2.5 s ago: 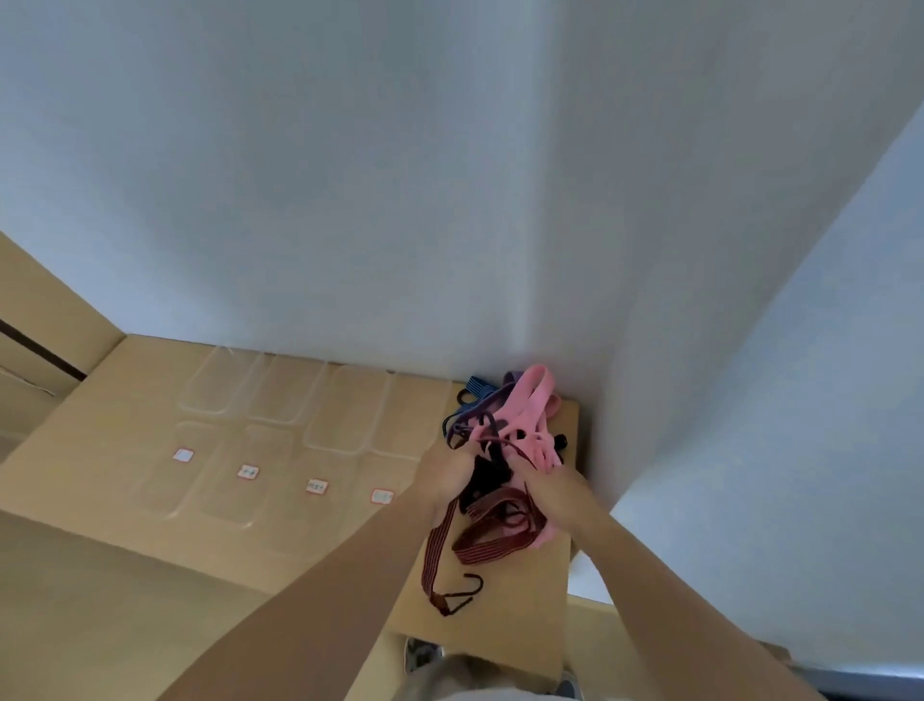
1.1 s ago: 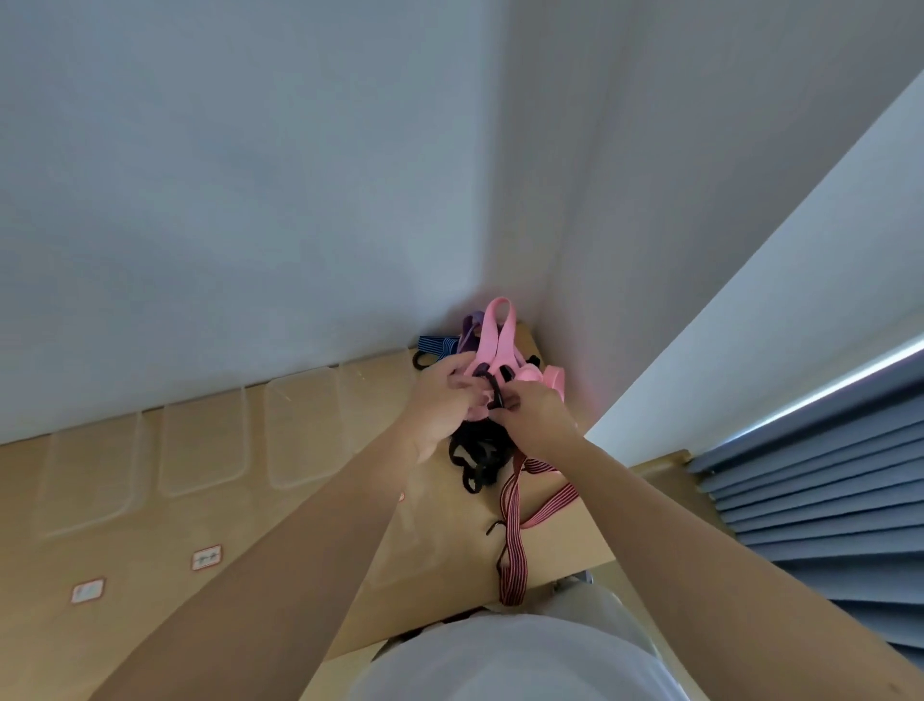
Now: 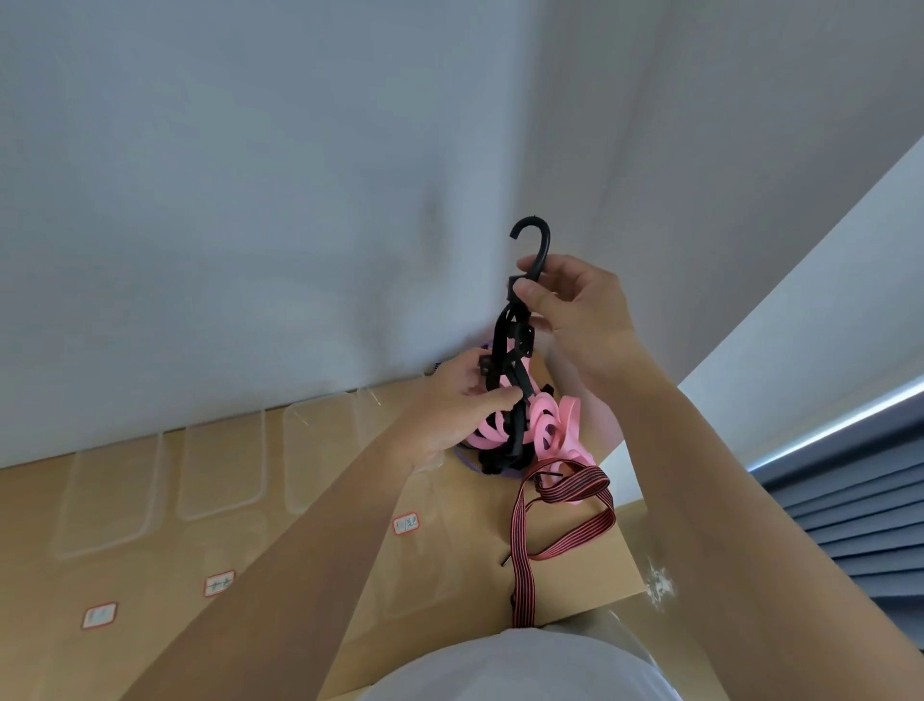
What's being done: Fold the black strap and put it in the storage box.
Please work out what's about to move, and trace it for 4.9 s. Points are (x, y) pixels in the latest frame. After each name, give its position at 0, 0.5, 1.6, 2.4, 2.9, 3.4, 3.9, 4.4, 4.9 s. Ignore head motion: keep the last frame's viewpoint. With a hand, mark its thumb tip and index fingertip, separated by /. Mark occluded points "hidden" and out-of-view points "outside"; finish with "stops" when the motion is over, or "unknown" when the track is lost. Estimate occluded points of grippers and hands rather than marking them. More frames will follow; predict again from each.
black strap with hooks: (510, 361) (496, 326) (476, 303) (484, 289) (493, 292) (493, 297) (498, 306) (518, 304) (523, 322)
left hand: (517, 392)/(518, 373) (494, 322)/(491, 367) (468, 303)/(465, 322) (482, 315)/(506, 321) (482, 340)/(499, 375) (497, 379)/(469, 384) (512, 405)/(501, 426) (499, 450)/(473, 484) (495, 476)/(466, 513)
right hand: (519, 288)/(518, 268) (531, 232)/(535, 223) (526, 236)/(519, 216) (527, 212)/(519, 193) (537, 188)/(528, 163) (542, 182)/(534, 159) (557, 160)/(552, 142) (582, 119)/(577, 96) (614, 142)/(610, 117)

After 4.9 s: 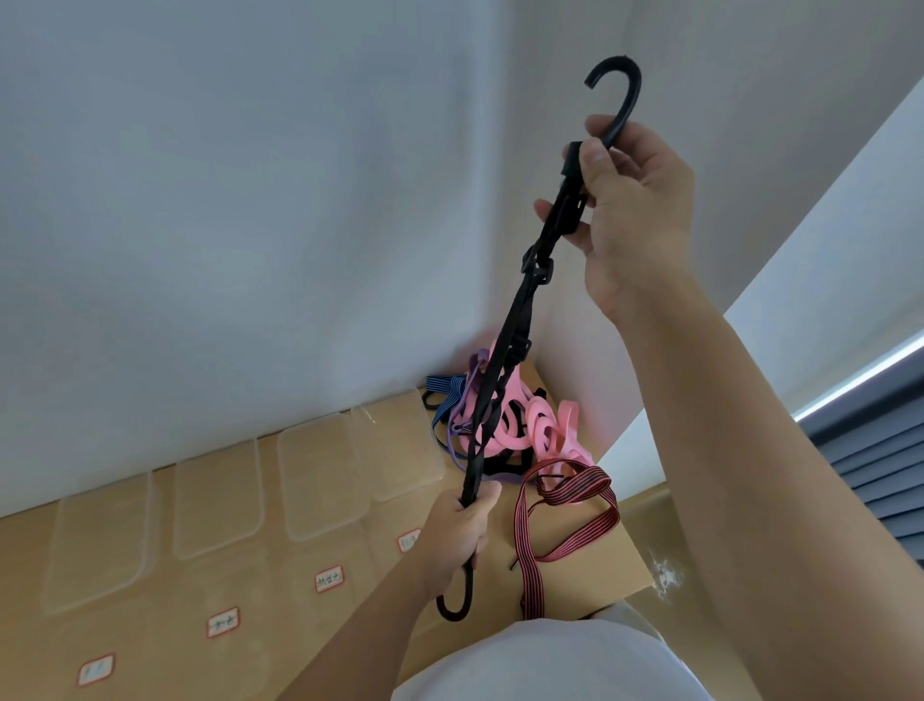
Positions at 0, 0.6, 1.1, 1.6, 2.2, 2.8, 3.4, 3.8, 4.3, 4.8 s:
black strap with hooks: (514, 332) (520, 360) (500, 394) (508, 360) (570, 300) (573, 259) (531, 254) (506, 258) (499, 241) (499, 258)
left hand: (498, 486)/(472, 525) (509, 436)/(497, 448) (509, 356)/(518, 404) (499, 330)/(526, 374) (573, 320)/(576, 308) (574, 245)/(566, 242) (514, 231)/(514, 249) (483, 233)/(478, 243) (480, 227)/(461, 217) (497, 295)/(458, 219)
right hand: (589, 157)/(583, 134) (558, 275)/(556, 266) (542, 340)/(529, 302) (542, 339)/(516, 334) (620, 275)/(567, 220) (540, 291)/(549, 286) (528, 278)/(514, 318) (517, 281)/(500, 320) (508, 263)/(501, 315) (520, 255)/(527, 291)

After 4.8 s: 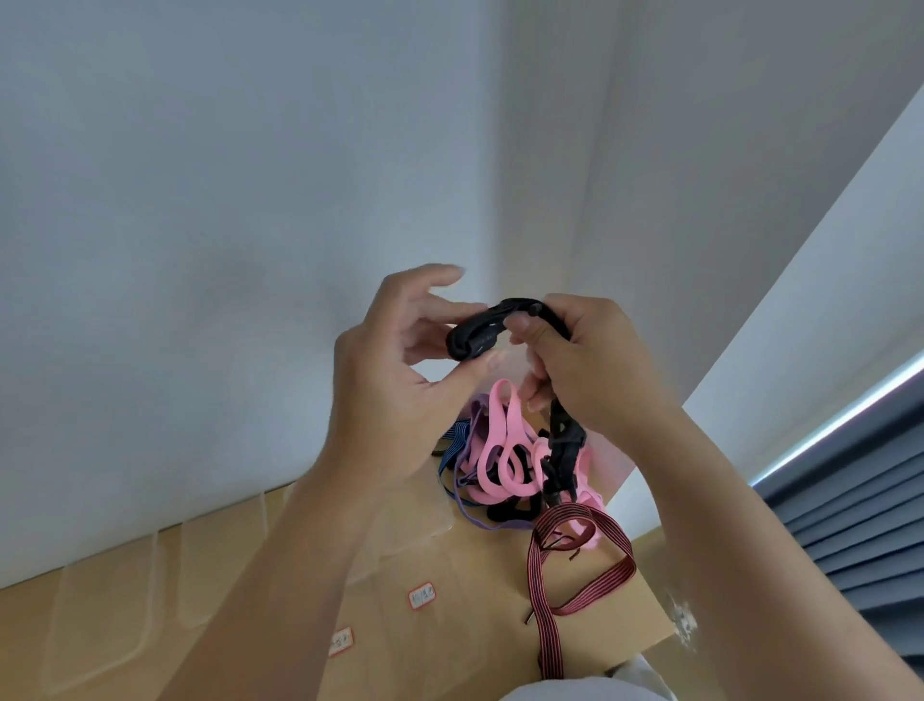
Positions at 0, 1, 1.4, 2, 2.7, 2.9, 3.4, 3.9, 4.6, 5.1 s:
black strap with hooks: (498, 321) (492, 357) (483, 347) (470, 339) (482, 370) (475, 365) (492, 377) (478, 349) (482, 367) (502, 352)
left hand: (498, 356)/(459, 290) (509, 371)/(504, 328) (475, 328)/(483, 287) (463, 325)/(486, 303) (482, 353)/(502, 311) (474, 345)/(503, 307) (489, 360)/(508, 328) (462, 327)/(449, 289) (487, 352)/(479, 359) (498, 339)/(487, 343)
right hand: (518, 315)/(526, 349) (503, 329)/(530, 356) (492, 323)/(501, 378) (508, 330)/(504, 335) (534, 302)/(510, 325) (528, 320)/(485, 293) (519, 312)/(505, 339) (511, 345)/(491, 400) (504, 374)/(490, 419) (496, 393)/(544, 417)

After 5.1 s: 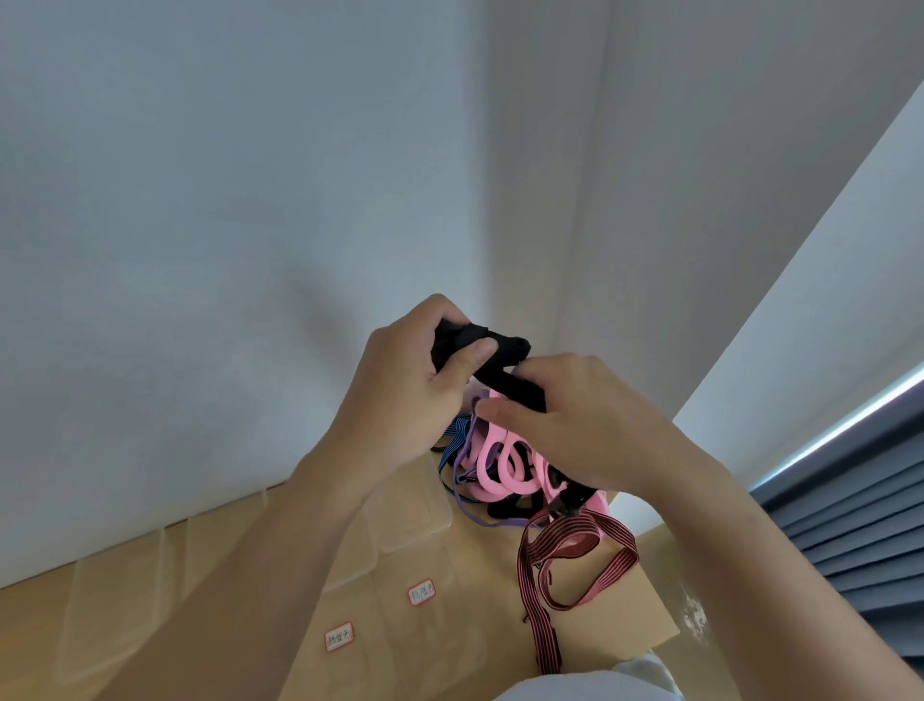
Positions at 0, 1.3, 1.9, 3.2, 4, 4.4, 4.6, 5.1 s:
black strap with hooks: (484, 354) (527, 285) (510, 306) (511, 340) (501, 333) (503, 327) (492, 313) (507, 313)
red and black striped bungee cord: (569, 569) (569, 569) (569, 569) (569, 569) (569, 569) (533, 574) (527, 585) (527, 585)
left hand: (480, 340)/(468, 345) (509, 276)/(500, 298) (493, 303)/(489, 249) (471, 378)/(499, 308) (469, 368)/(472, 302) (446, 357)/(478, 300) (433, 342)/(468, 283) (473, 330)/(478, 297)
right hand: (477, 397)/(528, 421) (553, 261)/(502, 313) (499, 369)/(497, 386) (482, 384)/(498, 409) (466, 388)/(471, 395) (467, 474)/(468, 390) (512, 464)/(491, 399) (470, 411)/(494, 371)

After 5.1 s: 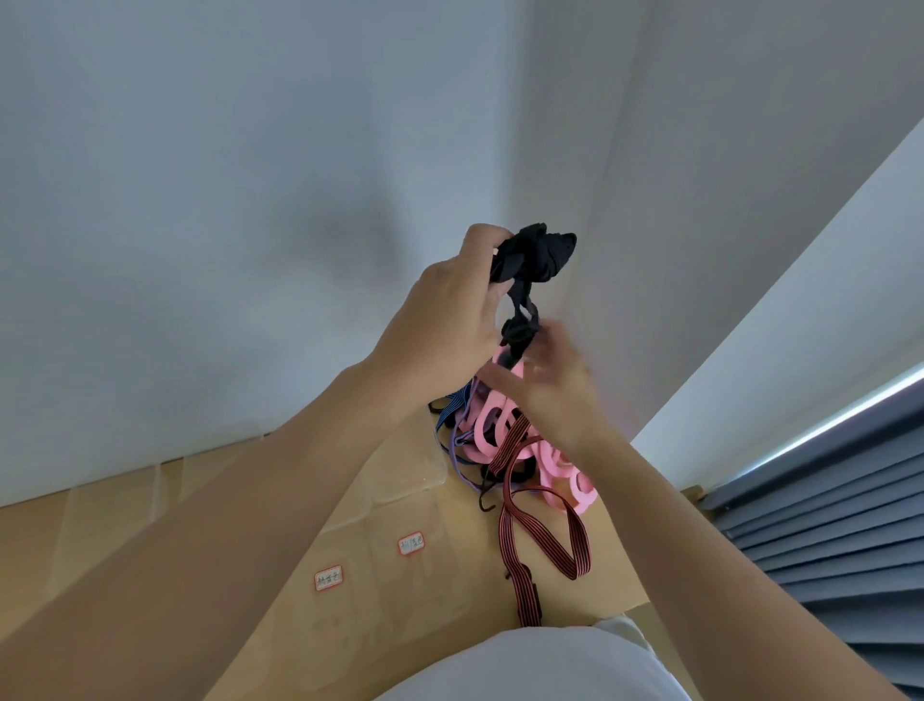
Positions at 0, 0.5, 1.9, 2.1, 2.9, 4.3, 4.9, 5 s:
black strap with hooks: (528, 267) (537, 328) (458, 240) (444, 249) (482, 278) (530, 309) (503, 305) (508, 305)
left hand: (495, 280)/(502, 247) (485, 338)/(520, 300) (463, 278)/(472, 286) (442, 282)/(459, 285) (456, 296)/(466, 302) (509, 315)/(521, 308) (482, 263)/(503, 276) (481, 263)/(500, 283)
right hand: (481, 364)/(507, 328) (541, 359)/(554, 370) (452, 327)/(487, 347) (462, 329)/(474, 333) (529, 245)/(518, 297) (604, 245)/(525, 286) (547, 227)/(536, 317) (544, 219)/(542, 319)

